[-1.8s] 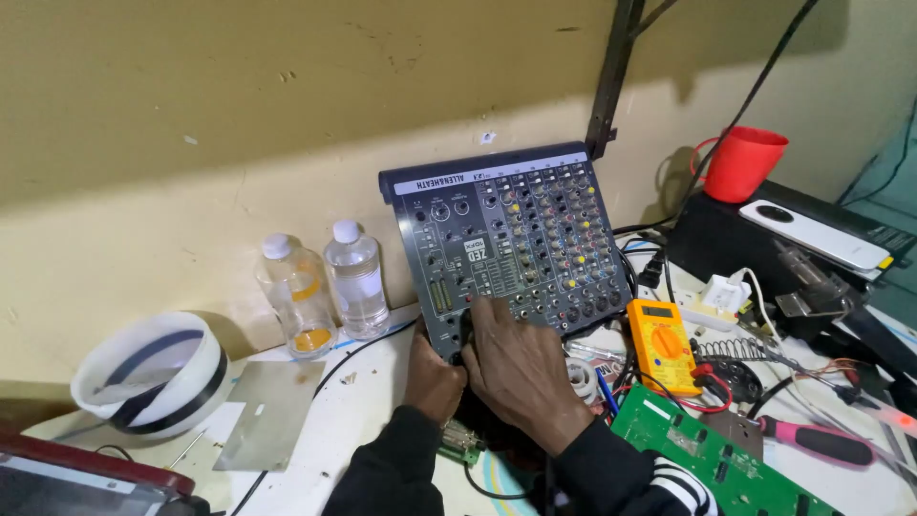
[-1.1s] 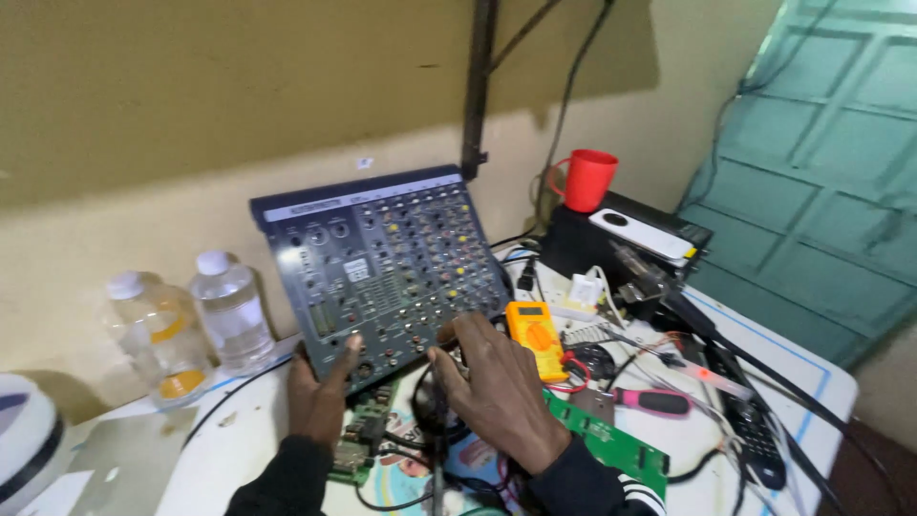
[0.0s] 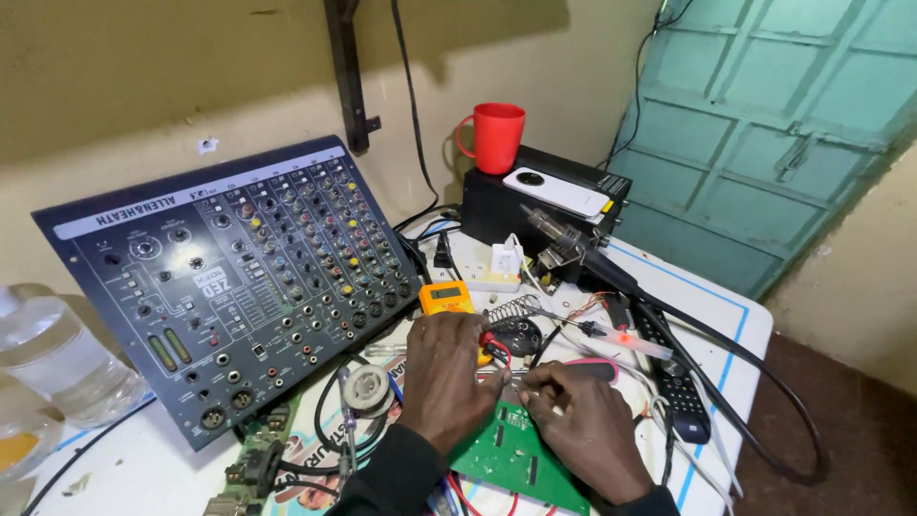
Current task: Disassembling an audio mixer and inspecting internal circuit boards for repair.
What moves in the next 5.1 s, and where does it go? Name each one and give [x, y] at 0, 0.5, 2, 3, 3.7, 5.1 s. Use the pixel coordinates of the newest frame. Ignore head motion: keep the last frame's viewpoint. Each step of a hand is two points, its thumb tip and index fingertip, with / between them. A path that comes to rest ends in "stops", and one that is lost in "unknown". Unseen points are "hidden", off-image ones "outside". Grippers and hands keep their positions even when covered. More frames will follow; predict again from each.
dark grey Allen & Heath audio mixer panel: [236, 284] [236, 284] [236, 284] [236, 284] [261, 267] [244, 271]
yellow digital multimeter: [451, 315] [434, 325] [423, 342] [454, 331] stops
pink and black handled screwdriver: [590, 371] [571, 367] [614, 399] hidden hidden hidden
left hand: [506, 372]/[486, 326] [488, 376]/[467, 344] [451, 393]/[454, 364] [302, 388]/[308, 368] [130, 394]/[143, 387] [144, 394]/[168, 390]
right hand: [529, 399]/[523, 386] [563, 383]/[560, 356] [510, 364]/[500, 353] [490, 343]/[506, 332] [152, 383]/[146, 384] [177, 391]/[148, 380]

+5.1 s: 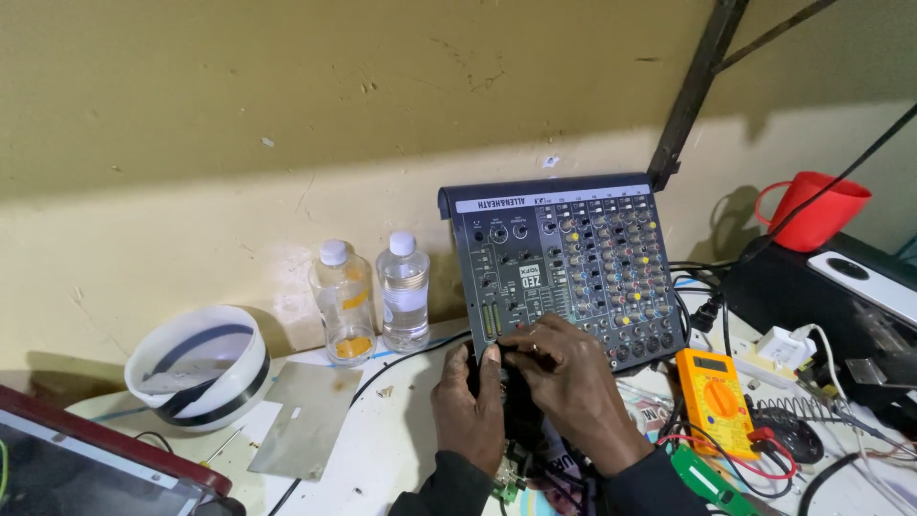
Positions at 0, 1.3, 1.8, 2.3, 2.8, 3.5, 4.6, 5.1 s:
left hand: [492, 352]/[494, 353] [492, 353]/[489, 353] [490, 353]/[490, 351] [474, 350]/[452, 340] [469, 339]/[481, 325] [470, 336]/[487, 320] [473, 337]/[480, 322] [472, 336]/[478, 324]
right hand: [513, 359]/[499, 342] [534, 343]/[514, 335] [510, 361]/[503, 352] [504, 362]/[499, 352] [496, 359]/[502, 353] [500, 355]/[512, 359] [512, 351]/[508, 350] [502, 354]/[518, 361]

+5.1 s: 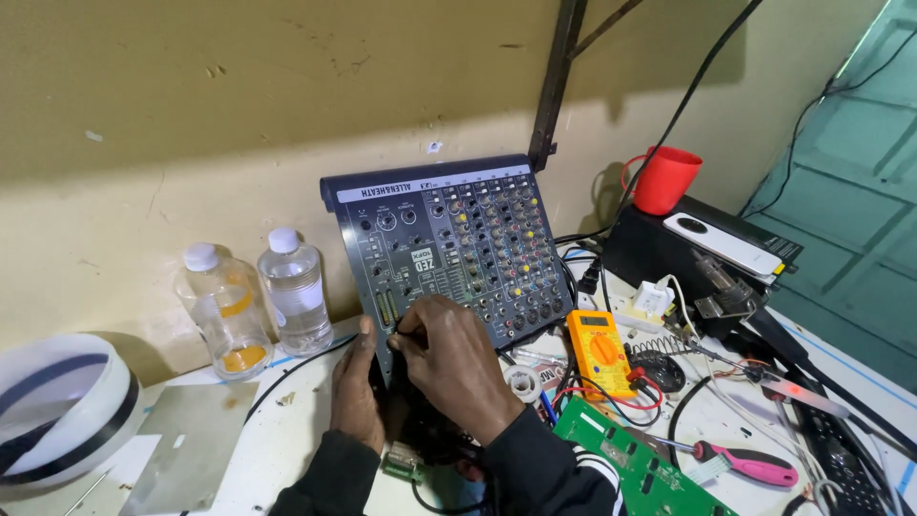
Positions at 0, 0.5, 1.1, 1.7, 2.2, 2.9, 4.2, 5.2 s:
left hand: [366, 326]/[378, 315] [362, 325]/[369, 315] [359, 313]/[373, 300] [357, 308]/[361, 297] [360, 317]/[365, 299] [358, 305]/[368, 287] [357, 303]/[372, 286] [357, 302]/[365, 295]

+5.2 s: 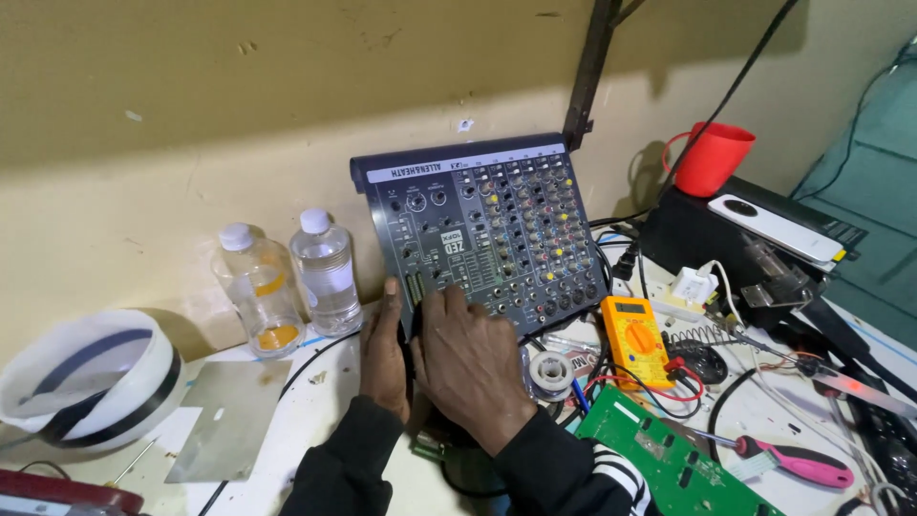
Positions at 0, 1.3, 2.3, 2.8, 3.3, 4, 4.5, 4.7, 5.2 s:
left hand: [388, 286]/[395, 279] [396, 278]/[393, 271] [404, 292]/[406, 288] [432, 303]/[421, 296] [442, 302]/[407, 297] [432, 305]/[406, 349] [432, 305]/[407, 350] [435, 304]/[397, 318] [416, 302]/[437, 330]
right hand: [418, 332]/[435, 325] [429, 322]/[434, 324] [437, 315]/[448, 324] [605, 310]/[599, 310] [723, 371]/[715, 380] [717, 376]/[713, 375] [802, 389]/[791, 392] [720, 401]/[718, 403] [709, 396]/[699, 406]

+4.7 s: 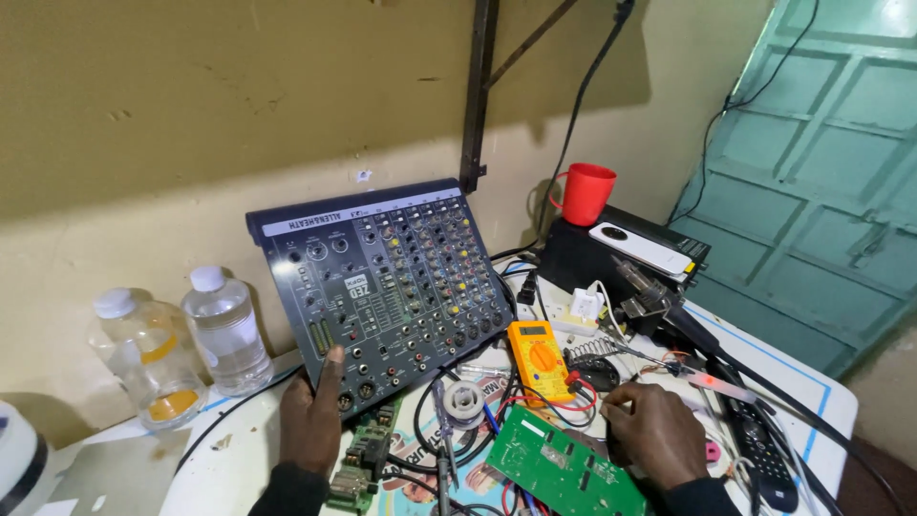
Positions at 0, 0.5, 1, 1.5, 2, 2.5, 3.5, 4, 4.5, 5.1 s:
left hand: [334, 349]/[303, 368] [314, 349]/[341, 375] [307, 349]/[328, 339] [247, 342]/[265, 338] [330, 346]/[354, 335] [255, 351]/[268, 351] [288, 359]/[315, 357] [287, 361]/[308, 353] stops
right hand: [606, 407]/[607, 409] [600, 403]/[594, 414] [601, 415]/[602, 416] [578, 373]/[582, 373] [354, 320]/[354, 317] [343, 277]/[333, 277] [321, 289]/[310, 271] [319, 290]/[319, 277] [308, 282]/[320, 276] [318, 280]/[315, 270]

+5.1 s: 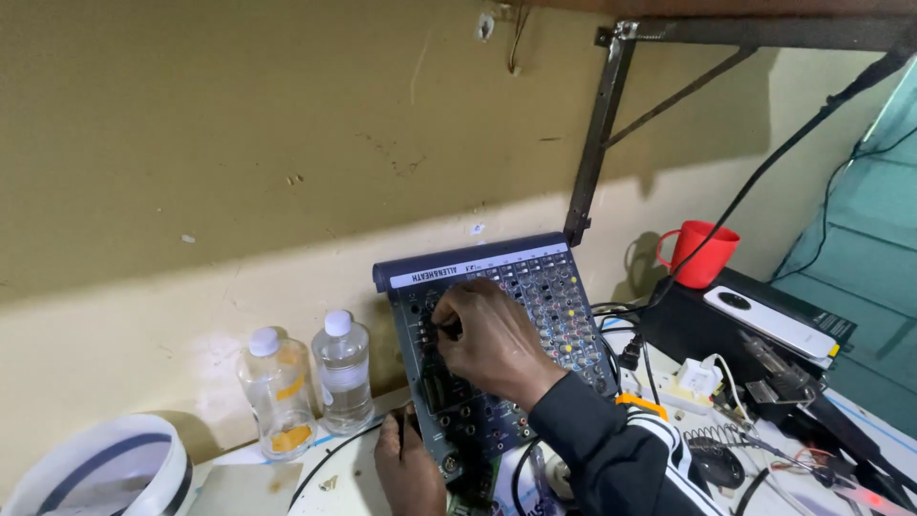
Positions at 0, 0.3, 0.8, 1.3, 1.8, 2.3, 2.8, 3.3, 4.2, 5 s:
dark grey Allen & Heath audio mixer panel: [499, 350] [499, 349] [498, 350] [499, 349] [496, 346] [491, 349] [558, 339] [591, 360] stops
left hand: [404, 414]/[419, 405] [403, 413]/[428, 409] [393, 414]/[423, 398] [416, 356]/[417, 364] [418, 356]/[412, 365] [413, 304]/[428, 317] [485, 311]/[498, 327] [509, 328]/[516, 327] [512, 327]/[518, 353] [508, 332]/[510, 329]
right hand: [445, 334]/[443, 324] [449, 331]/[452, 332] [437, 337]/[448, 326] [450, 339]/[446, 330] [446, 337]/[448, 329] [447, 336]/[450, 329] [507, 385]/[513, 364] [522, 400]/[533, 380] [520, 396]/[532, 393] [518, 400]/[533, 395]

